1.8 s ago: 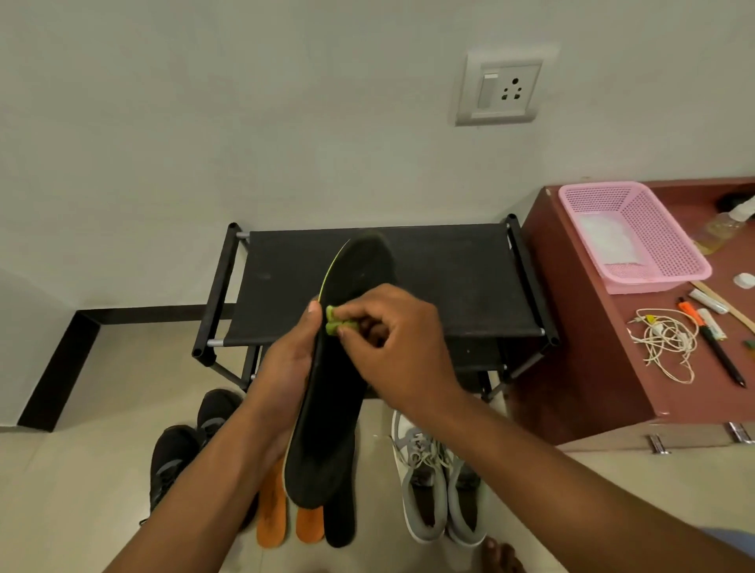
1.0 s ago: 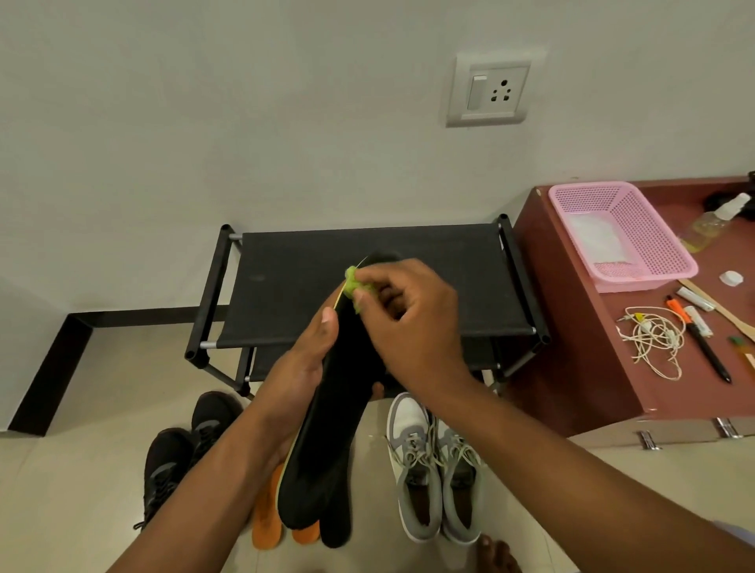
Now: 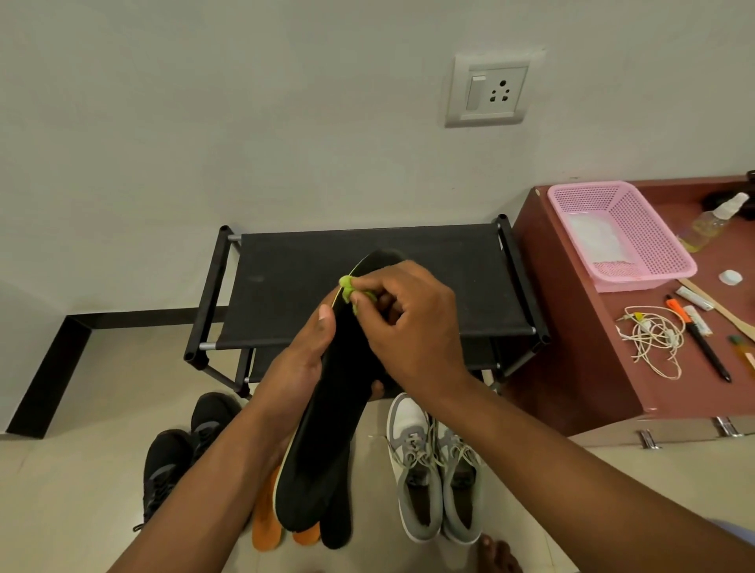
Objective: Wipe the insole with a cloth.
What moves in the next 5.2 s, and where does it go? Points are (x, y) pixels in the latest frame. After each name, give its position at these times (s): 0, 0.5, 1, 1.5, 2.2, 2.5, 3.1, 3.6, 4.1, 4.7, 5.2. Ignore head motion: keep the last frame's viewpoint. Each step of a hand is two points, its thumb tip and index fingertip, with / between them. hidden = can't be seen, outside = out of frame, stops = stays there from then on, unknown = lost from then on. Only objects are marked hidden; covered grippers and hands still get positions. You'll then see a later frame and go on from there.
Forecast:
black insole with yellow-green edge: (336, 392) (335, 391) (331, 398) (332, 396) (332, 396) (324, 390) (328, 396) (313, 373) (322, 384) (321, 380) (320, 375)
small green cloth: (349, 288) (405, 271) (380, 269) (372, 273) (395, 274) (357, 293) (397, 284) (372, 304) (383, 288) (348, 318) (329, 323)
left hand: (333, 305)/(371, 297) (335, 311)/(364, 292) (343, 316)/(373, 301) (338, 309)/(377, 301) (337, 313)/(371, 299) (325, 306)/(364, 295) (337, 318)/(365, 305) (300, 296)/(329, 280) (314, 307)/(345, 303) (311, 300)/(343, 290) (304, 296)/(337, 292)
right hand: (359, 290)/(359, 284) (410, 269)/(405, 269) (386, 269)/(383, 259) (381, 274)/(379, 260) (399, 274)/(397, 272) (368, 290)/(361, 277) (400, 282)/(397, 280) (375, 306)/(375, 306) (387, 288)/(385, 284) (353, 319)/(353, 318) (335, 327)/(333, 320)

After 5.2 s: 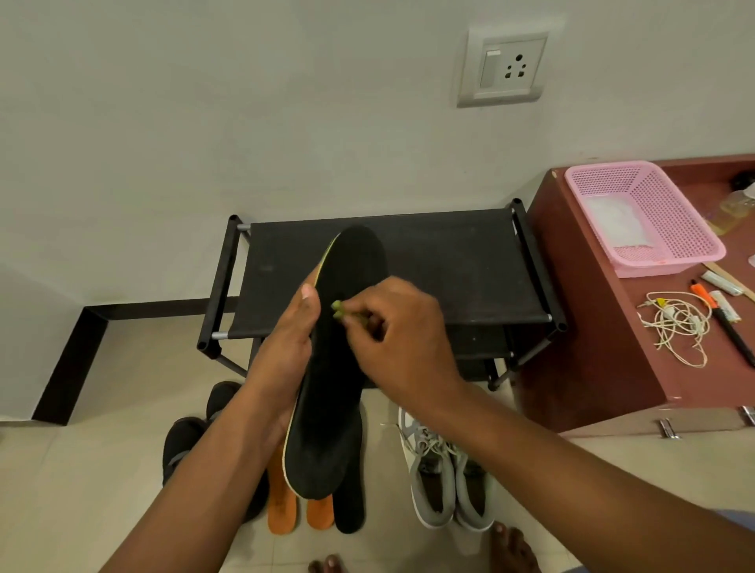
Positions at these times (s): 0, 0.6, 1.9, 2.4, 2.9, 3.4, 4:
black insole with yellow-green edge: (332, 364) (347, 375) (316, 348) (348, 370) (337, 371) (342, 368) (311, 337)
small green cloth: (340, 311) (397, 268) (291, 361) (355, 288) (319, 333) (340, 305) (287, 371)
left hand: (314, 284)/(348, 280) (333, 296)/(370, 284) (281, 285)/(326, 294) (338, 293)/(387, 318) (291, 286)/(354, 307) (306, 284)/(365, 306) (275, 275)/(335, 283)
right hand: (346, 315)/(344, 308) (405, 270)/(403, 272) (304, 361)/(294, 351) (365, 284)/(363, 276) (326, 331)/(324, 324) (350, 301)/(345, 292) (298, 363)/(293, 356)

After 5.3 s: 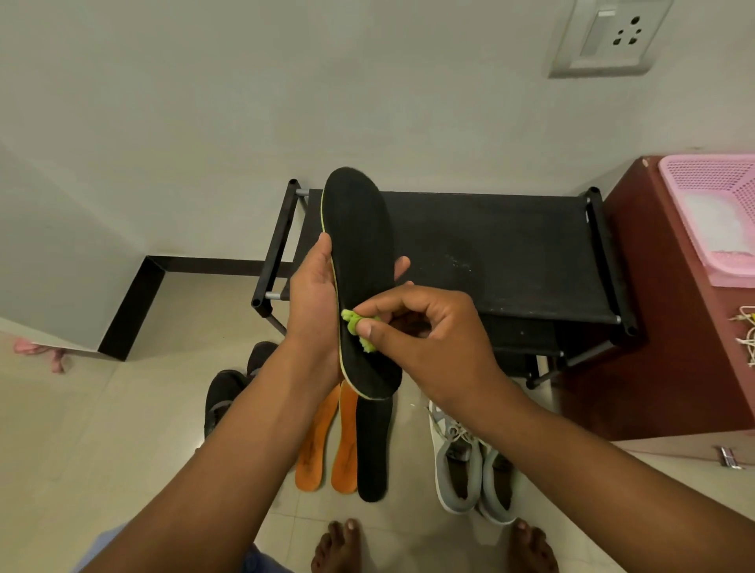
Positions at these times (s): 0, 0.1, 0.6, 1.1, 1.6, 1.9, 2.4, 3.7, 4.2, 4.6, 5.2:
black insole with yellow-green edge: (363, 284) (382, 258) (431, 254) (434, 269) (376, 249) (413, 260) (364, 252) hidden (415, 262) (341, 250) (387, 238)
small green cloth: (356, 326) (373, 303) (407, 272) (417, 269) (358, 340) (394, 297) (359, 338) (396, 304) (427, 272) (361, 337) (417, 285)
left hand: (327, 234)/(379, 242) (346, 241)/(417, 254) (378, 248)/(453, 273) (380, 252)/(454, 269) (312, 241)/(395, 250) (350, 248)/(439, 271) (331, 243)/(390, 248) unknown
right hand: (366, 325)/(360, 310) (382, 304)/(377, 290) (416, 270)/(417, 262) (427, 266)/(424, 257) (369, 333)/(362, 323) (402, 294)/(400, 285) (369, 336)/(363, 323) (401, 302)/(402, 294) (434, 268)/(432, 261) (370, 338)/(365, 329) (425, 287)/(427, 278)

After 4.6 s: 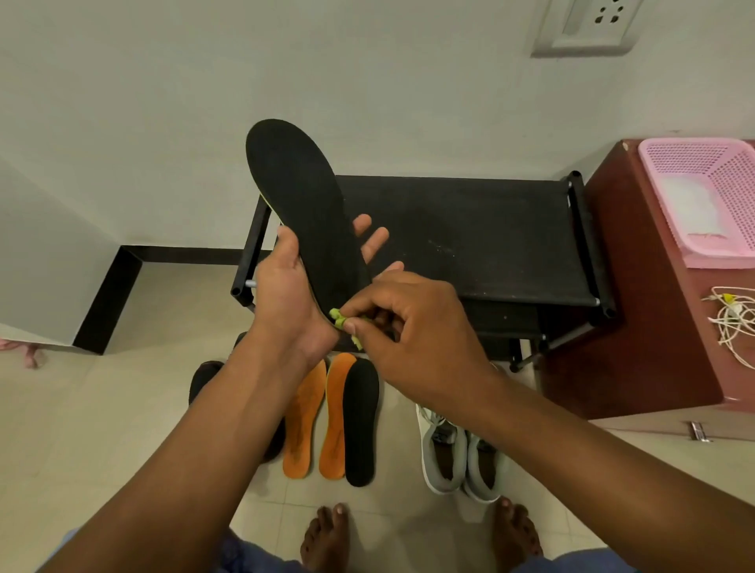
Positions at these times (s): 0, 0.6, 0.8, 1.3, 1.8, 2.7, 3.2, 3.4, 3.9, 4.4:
black insole with yellow-green edge: (321, 234) (367, 221) (324, 214) (406, 245) (363, 227) (336, 218) (400, 232) (408, 242) (422, 271) (384, 239)
small green cloth: (342, 323) (399, 269) (357, 310) (419, 257) (354, 306) (356, 323) (417, 268) (439, 244) (455, 227) (362, 309)
left hand: (286, 228)/(344, 214) (332, 232)/(406, 235) (291, 224)/(344, 209) (377, 252)/(437, 259) (328, 236)/(391, 246) (302, 229)/(359, 231) (368, 242)/(411, 249) (376, 244)/(418, 259) (393, 262)/(430, 273) (355, 241)/(403, 261)
right hand: (351, 323)/(346, 314) (407, 270)/(409, 262) (366, 311)/(364, 303) (429, 255)/(429, 255) (366, 312)/(362, 303) (360, 327)/(359, 324) (421, 271)/(426, 269) (448, 246)/(448, 247) (461, 226)/(463, 226) (369, 315)/(371, 313)

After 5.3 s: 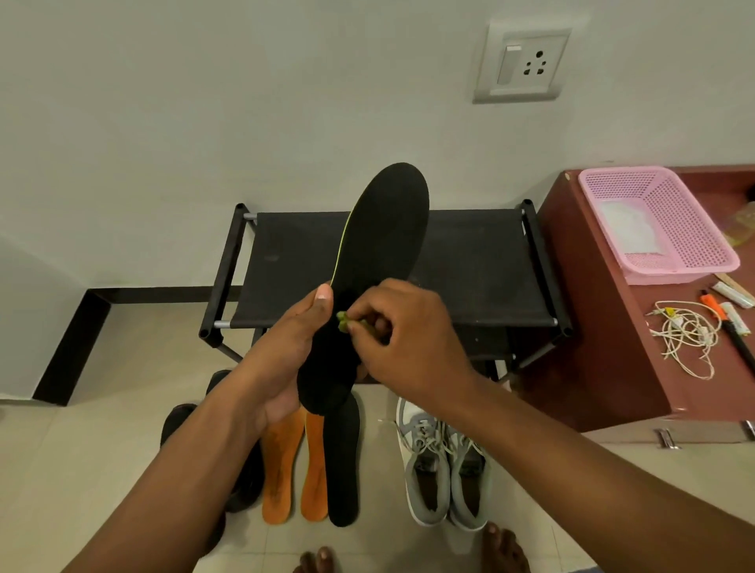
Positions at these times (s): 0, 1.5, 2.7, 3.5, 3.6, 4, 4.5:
black insole with yellow-green edge: (363, 284) (313, 268) (382, 319) (361, 295) (367, 311) (374, 324) (342, 326)
small green cloth: (344, 321) (325, 354) (424, 253) (356, 316) (377, 287) (406, 272) (329, 410)
left hand: (334, 292)/(367, 297) (281, 278)/(339, 288) (355, 308)/(383, 311) (340, 297)/(368, 300) (346, 304)/(377, 310) (351, 312)/(383, 316) (316, 319)/(356, 339)
right hand: (351, 324)/(351, 319) (330, 353)/(329, 350) (431, 253)/(431, 254) (360, 314)/(359, 311) (387, 284)/(386, 283) (413, 269)/(413, 269) (335, 406)/(333, 404)

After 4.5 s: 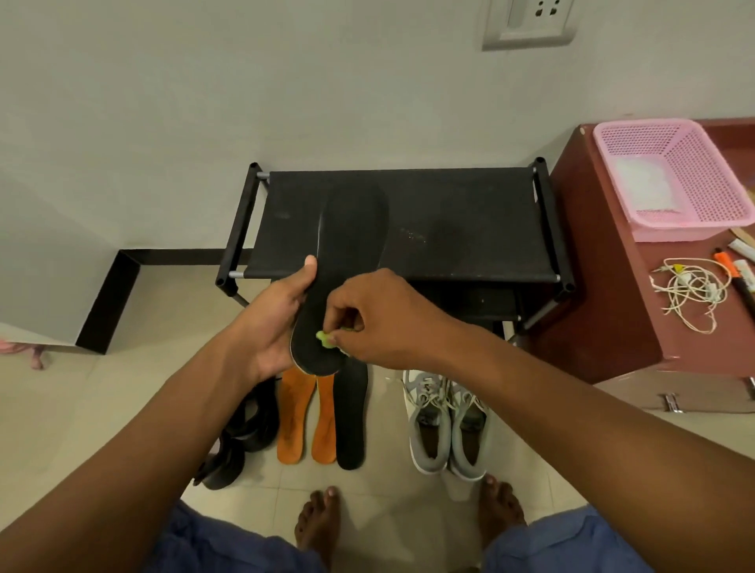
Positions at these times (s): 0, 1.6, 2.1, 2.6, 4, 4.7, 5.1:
black insole with yellow-green edge: (343, 272) (349, 397) stops
small green cloth: (326, 339) (362, 330) (362, 337) (358, 322) (359, 240) (375, 227) (346, 273)
orange insole: (326, 417) (326, 417) (327, 402) (328, 381) (349, 246) (354, 266) (334, 258)
left hand: (316, 260)/(356, 282) (335, 400)/(320, 393) unknown
right hand: (331, 336)/(329, 335) (363, 342)/(353, 329) (361, 341)/(352, 331) (360, 327)/(351, 317) (373, 241)/(364, 227) (381, 227)/(375, 221) (354, 272)/(344, 264)

